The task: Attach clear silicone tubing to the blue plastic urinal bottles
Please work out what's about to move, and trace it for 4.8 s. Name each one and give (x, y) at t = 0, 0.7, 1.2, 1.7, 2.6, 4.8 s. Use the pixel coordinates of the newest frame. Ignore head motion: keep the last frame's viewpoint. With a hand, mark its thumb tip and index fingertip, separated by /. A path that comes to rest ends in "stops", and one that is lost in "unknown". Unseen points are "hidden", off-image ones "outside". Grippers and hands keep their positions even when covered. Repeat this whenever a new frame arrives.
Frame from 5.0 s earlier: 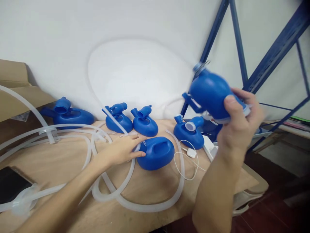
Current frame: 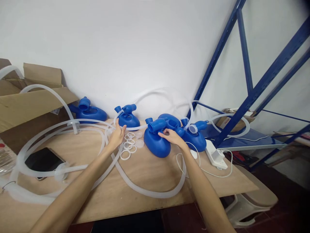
blue urinal bottle: (157, 144) (152, 142) (147, 145) (150, 146) (154, 146) (155, 152)
blue funnel cup: (158, 126) (154, 124) (149, 126) (152, 127) (157, 130) (160, 137)
large white ring: hidden hidden (140, 127) (144, 129) (152, 135) (164, 147)
left hand: (126, 125)/(121, 122) (136, 137)/(134, 136) (140, 135)/(138, 132) (147, 137)/(148, 123) (145, 138)/(156, 132) (132, 130)/(130, 129)
right hand: (158, 133)/(163, 135) (152, 133)/(162, 118) (152, 136)/(161, 123) (156, 134)/(162, 126) (159, 134)/(160, 127) (169, 128)/(163, 123)

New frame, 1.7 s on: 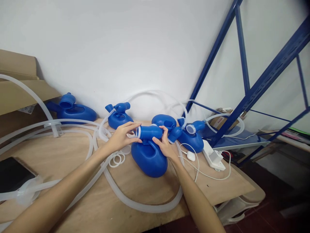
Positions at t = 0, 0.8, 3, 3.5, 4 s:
blue urinal bottle: (150, 160) (152, 163) (158, 166) stops
blue funnel cup: (151, 133) (156, 136) (162, 144) (164, 145) (165, 145)
large white ring: (139, 132) (149, 139) (162, 152) (164, 153) (166, 154)
small white ring: hidden hidden hidden (122, 143) (121, 158)
white plastic ring: hidden hidden (124, 129) (120, 160) (120, 160)
left hand: (143, 141)/(143, 125) (141, 142)/(154, 136) (125, 132)/(122, 131) (119, 148)/(126, 143) (102, 181)/(113, 169)
right hand: (152, 137)/(159, 127) (156, 137)/(157, 128) (168, 130)/(160, 124) unknown

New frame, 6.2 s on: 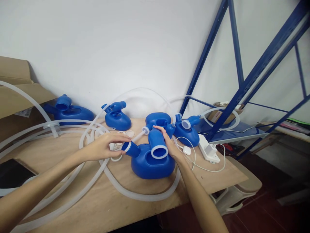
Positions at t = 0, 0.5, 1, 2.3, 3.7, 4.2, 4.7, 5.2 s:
blue funnel cup: (157, 143) (158, 143) (156, 142) (152, 142) (150, 140) (149, 142) (151, 140) (150, 139)
large white ring: (159, 152) (160, 152) (159, 151) (154, 149) (149, 143) stops
left hand: (125, 152)/(132, 141) (119, 151)/(134, 149) (117, 148)/(131, 142) (121, 150)/(132, 142) (130, 123)/(138, 137) (137, 133)/(138, 143) (135, 129)/(137, 136) (154, 151)/(149, 127)
right hand: (163, 128)/(153, 126) (162, 128)/(152, 126) (159, 126)/(150, 126) (153, 127)/(147, 127) (156, 127)/(150, 130) (154, 128)/(150, 131) (157, 127)/(152, 129) (158, 125)/(151, 123)

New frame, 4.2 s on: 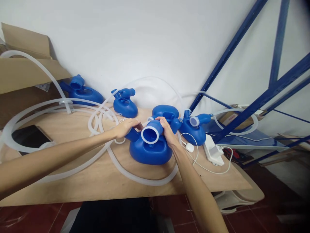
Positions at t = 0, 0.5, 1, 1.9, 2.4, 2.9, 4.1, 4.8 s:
blue urinal bottle: (151, 150) (151, 150) (150, 149) (146, 147) (145, 146) (142, 147) (142, 145) (140, 143)
large white ring: (150, 135) (152, 133) (151, 133) (147, 139) (153, 141) (150, 139) (148, 143) (151, 146)
small white ring: hidden hidden hidden (127, 123) (123, 130) (120, 129) hidden hidden
clear silicone tube with cap: (75, 107) (75, 107) (75, 107) (75, 107) (75, 107) (64, 109) (90, 98) (87, 105)
left hand: (142, 120)/(142, 131) (141, 116)/(142, 124) (157, 140)/(155, 117) (150, 147)/(144, 128) (85, 142)/(94, 132) (63, 139)/(69, 121) (115, 139)/(123, 132) (114, 139)/(125, 132)
right hand: (160, 118)/(155, 121) (164, 118)/(158, 120) (165, 116)/(157, 113) (154, 114)/(157, 108) (155, 117)/(151, 116) (156, 141)/(159, 115) (146, 149)/(148, 131) (146, 147)/(146, 129)

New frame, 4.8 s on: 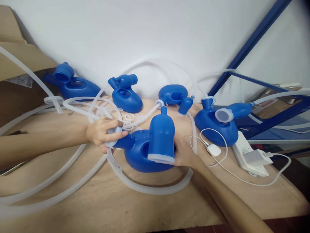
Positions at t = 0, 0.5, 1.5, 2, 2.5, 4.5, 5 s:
blue urinal bottle: (145, 153) (148, 154) (153, 153) (153, 153) (153, 153) (162, 146) (162, 149)
blue funnel cup: (162, 136) (162, 135) (161, 132) (161, 133) (160, 132) (172, 126) (171, 129)
large white ring: (161, 159) (161, 155) (156, 148) (156, 148) (156, 146) (172, 138) (169, 142)
clear silicone tube with cap: (77, 102) (66, 111) (31, 139) (47, 144) (54, 142) (21, 102) outside
right hand: (155, 161)/(154, 132) (155, 158)/(156, 131) (158, 154)/(161, 134) (159, 151)/(161, 135) (160, 148)/(162, 131) (176, 139)/(172, 123) (173, 158)/(183, 113)

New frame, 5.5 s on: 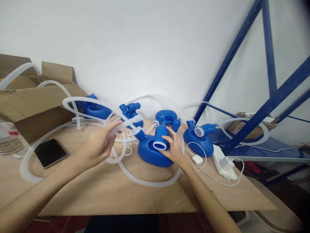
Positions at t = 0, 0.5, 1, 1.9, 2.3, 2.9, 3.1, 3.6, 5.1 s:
blue funnel cup: (161, 137) (161, 137) (183, 125) (180, 110) (171, 113) (166, 116) (163, 119) (161, 118) (158, 118)
large white ring: (160, 146) (164, 148) (203, 125) (203, 108) (191, 112) (187, 121) (184, 122) (184, 116) hidden
clear silicone tube with cap: (80, 100) (84, 93) (79, 92) (80, 89) (79, 91) (80, 95) (82, 92) (80, 92) (77, 97)
left hand: (114, 135)/(120, 121) (142, 119)/(145, 118) (140, 119)/(143, 115) (125, 110)/(131, 105) (129, 111)/(132, 106) (130, 118)/(137, 107) (131, 119)/(134, 115) (129, 118)/(129, 123) (140, 121)/(135, 117)
right hand: (158, 147)/(161, 136) (161, 146)/(162, 139) (177, 129)/(171, 118) (185, 116)/(188, 99) (174, 122)/(179, 105) (168, 128)/(172, 110) (168, 130)/(167, 113) (163, 127)/(164, 117) (156, 130)/(157, 110)

